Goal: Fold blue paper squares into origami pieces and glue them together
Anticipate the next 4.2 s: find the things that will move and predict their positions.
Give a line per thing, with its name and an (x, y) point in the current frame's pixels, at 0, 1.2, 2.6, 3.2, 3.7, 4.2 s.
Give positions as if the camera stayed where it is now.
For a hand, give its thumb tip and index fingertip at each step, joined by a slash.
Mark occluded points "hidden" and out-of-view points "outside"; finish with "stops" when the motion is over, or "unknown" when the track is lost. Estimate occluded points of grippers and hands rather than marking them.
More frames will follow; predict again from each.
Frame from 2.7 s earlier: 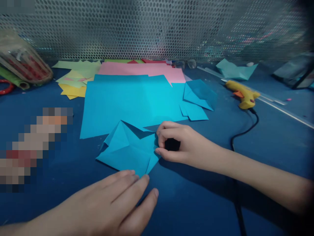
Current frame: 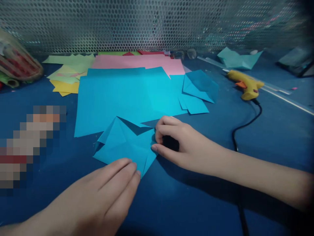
left hand: (124, 200)/(143, 183) (121, 187)/(147, 179) (114, 182)/(150, 172) (117, 189)/(147, 175) (117, 190)/(146, 176) (120, 190)/(145, 180)
right hand: (152, 144)/(160, 149) (154, 143)/(161, 149) (162, 156)/(152, 157) (167, 161)/(154, 162) (168, 159)/(153, 162) (174, 138)/(169, 148)

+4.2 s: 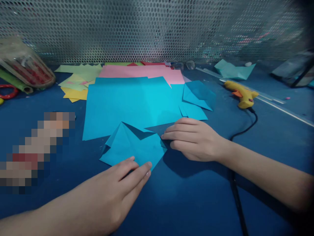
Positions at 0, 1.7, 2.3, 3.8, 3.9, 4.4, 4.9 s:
folded blue origami paper: (133, 149) (141, 186) (141, 183) (144, 181) (143, 180) (145, 181) (146, 180)
left hand: (126, 190)/(149, 182) (113, 156)/(129, 155) (121, 154)/(130, 139) (135, 175)/(142, 154) (137, 190)/(138, 173) (118, 188)/(133, 190) (134, 193)/(151, 168)
right hand: (176, 142)/(172, 152) (159, 172)/(157, 163) (166, 229)/(156, 181) (156, 166)/(148, 154) (162, 198)/(152, 170) (159, 201)/(164, 182) (153, 166)/(140, 148)

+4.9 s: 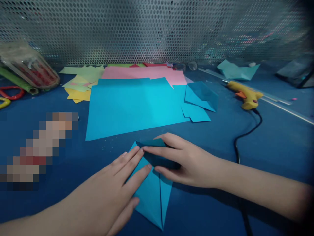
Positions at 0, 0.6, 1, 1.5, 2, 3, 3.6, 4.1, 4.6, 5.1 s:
left hand: (136, 194)/(153, 169) (134, 190)/(151, 164) (143, 192)/(145, 166) (143, 188)/(147, 162) (143, 187)/(144, 160) (138, 187)/(143, 154) (144, 188)/(146, 159) (136, 189)/(148, 157) (137, 190)/(146, 158) (137, 189)/(147, 151)
right hand: (155, 167)/(142, 148) (154, 167)/(144, 145) (155, 167)/(143, 148) (157, 168)/(144, 147) (156, 165)/(144, 146) (163, 156)/(151, 155) (164, 157)/(150, 156) (164, 157)/(151, 157) (164, 158)/(152, 157) (168, 155)/(158, 159)

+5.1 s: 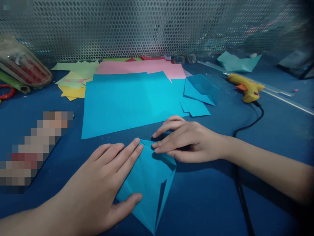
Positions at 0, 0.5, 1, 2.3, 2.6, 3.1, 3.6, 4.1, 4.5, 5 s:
left hand: (136, 187)/(145, 148) (139, 187)/(144, 144) (142, 187)/(145, 144) (143, 187)/(138, 165) (136, 187)/(130, 164) (138, 187)/(146, 176) (139, 182)/(143, 159) (136, 182)/(153, 155) (138, 183)/(147, 155) (135, 181)/(146, 151)
right hand: (167, 151)/(156, 156) (166, 147)/(145, 143) (163, 150)/(145, 142) (159, 154)/(175, 149) (159, 154)/(174, 149) (160, 156)/(174, 152) (160, 161)/(170, 160) (158, 155)/(163, 159) (164, 164)/(149, 163) (169, 181)/(154, 173)

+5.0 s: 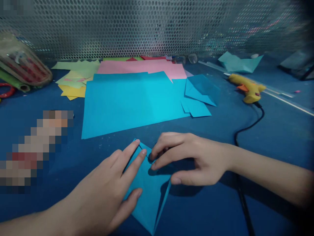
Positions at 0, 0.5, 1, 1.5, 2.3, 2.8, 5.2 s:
folded blue origami paper: (145, 183) (146, 183) (146, 182) (146, 182) (147, 184) (147, 184) (138, 159)
left hand: (135, 182)/(146, 152) (134, 183)/(148, 153) (134, 181)/(147, 154) (139, 184)/(145, 155) (132, 191)/(145, 172) (146, 189)/(145, 172) unknown
right hand: (169, 183)/(154, 174) (166, 179)/(153, 173) (164, 177)/(153, 173) (163, 179)/(147, 157) (158, 180)/(134, 141) (159, 174)/(135, 151) (165, 162)/(158, 167)

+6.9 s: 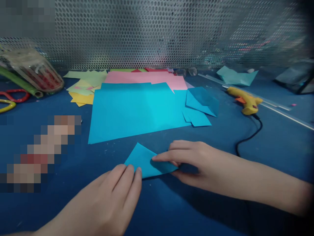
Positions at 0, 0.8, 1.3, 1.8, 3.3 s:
folded blue origami paper: (144, 163) (177, 202) (162, 173) (151, 165) (147, 166)
left hand: (128, 195)/(143, 178) (142, 198)/(155, 180) (136, 173)/(144, 158) (122, 156)/(139, 149) (134, 213)/(156, 179)
right hand: (174, 169)/(151, 162) (169, 154)/(181, 164) (164, 139)/(176, 145) (162, 154)/(157, 152) (160, 163)/(147, 150)

